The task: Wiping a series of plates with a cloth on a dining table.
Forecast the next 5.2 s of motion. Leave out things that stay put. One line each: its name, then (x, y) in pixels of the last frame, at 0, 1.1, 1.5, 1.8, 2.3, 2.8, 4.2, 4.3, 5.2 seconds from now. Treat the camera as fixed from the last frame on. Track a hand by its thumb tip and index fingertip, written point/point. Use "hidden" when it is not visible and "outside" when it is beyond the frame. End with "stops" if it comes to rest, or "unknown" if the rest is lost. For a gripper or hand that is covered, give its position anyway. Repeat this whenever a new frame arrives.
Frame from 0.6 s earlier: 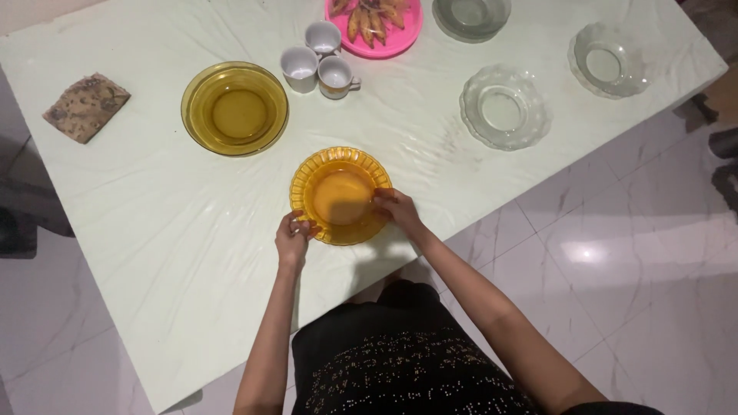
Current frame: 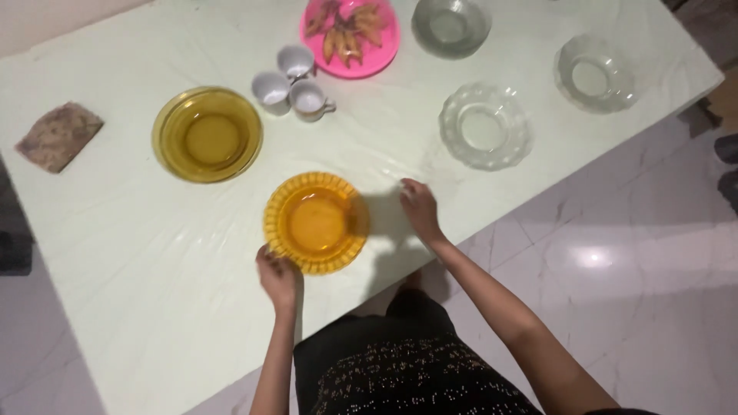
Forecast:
left hand: (284, 256)/(269, 243) (390, 215)/(374, 194) (391, 214)/(370, 195) (426, 190)/(391, 175) (536, 136)/(505, 107) (526, 137)/(493, 112) (532, 123)/(496, 101) (533, 122)/(496, 101) (483, 255)/(460, 250)
right hand: (401, 196)/(399, 181) (487, 171)/(483, 146) (481, 169)/(477, 143) (503, 152)/(495, 122) (579, 66)/(589, 42) (576, 70)/(581, 48) (602, 86)/(603, 62) (601, 88)/(603, 64) (494, 189)/(481, 177)

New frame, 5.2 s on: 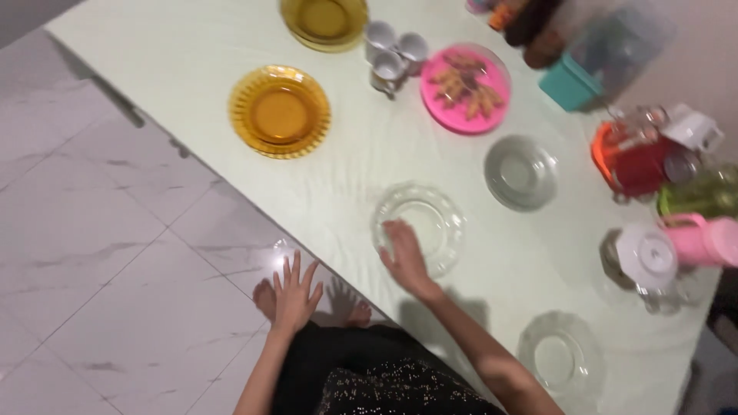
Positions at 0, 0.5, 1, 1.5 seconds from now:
left hand: (323, 284)/(315, 259) (214, 320)/(207, 302) unknown
right hand: (384, 247)/(386, 227) (289, 223)/(279, 204) (182, 121)/(173, 91) outside

